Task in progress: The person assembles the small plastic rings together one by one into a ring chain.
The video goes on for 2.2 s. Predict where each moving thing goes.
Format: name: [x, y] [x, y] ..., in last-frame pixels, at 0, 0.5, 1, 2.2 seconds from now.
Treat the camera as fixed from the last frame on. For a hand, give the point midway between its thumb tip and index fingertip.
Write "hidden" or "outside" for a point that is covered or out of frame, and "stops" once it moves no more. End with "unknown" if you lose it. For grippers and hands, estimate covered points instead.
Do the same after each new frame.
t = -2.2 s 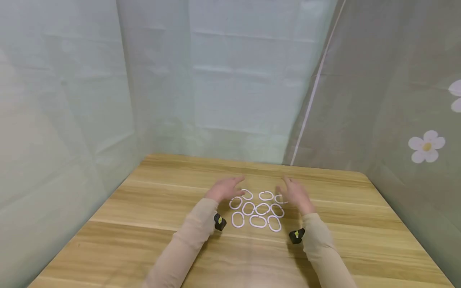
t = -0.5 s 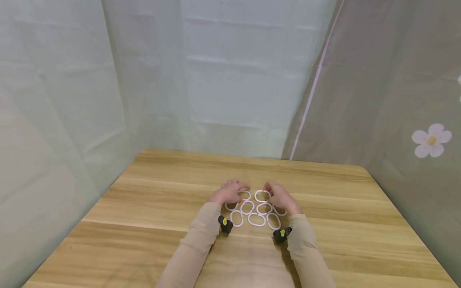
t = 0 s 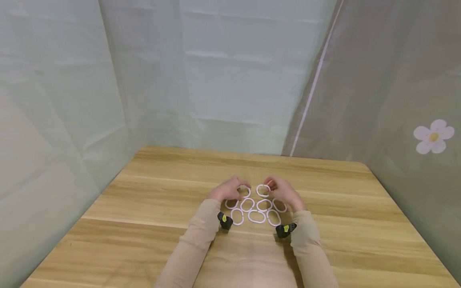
white plastic ring: [244, 191] [247, 186] [251, 172] [260, 168]
white plastic ring: [264, 190] [266, 188] [265, 184] [264, 180]
left hand: [239, 195] [242, 188] [248, 172] [254, 163]
right hand: [259, 190] [260, 184] [258, 177] [256, 176]

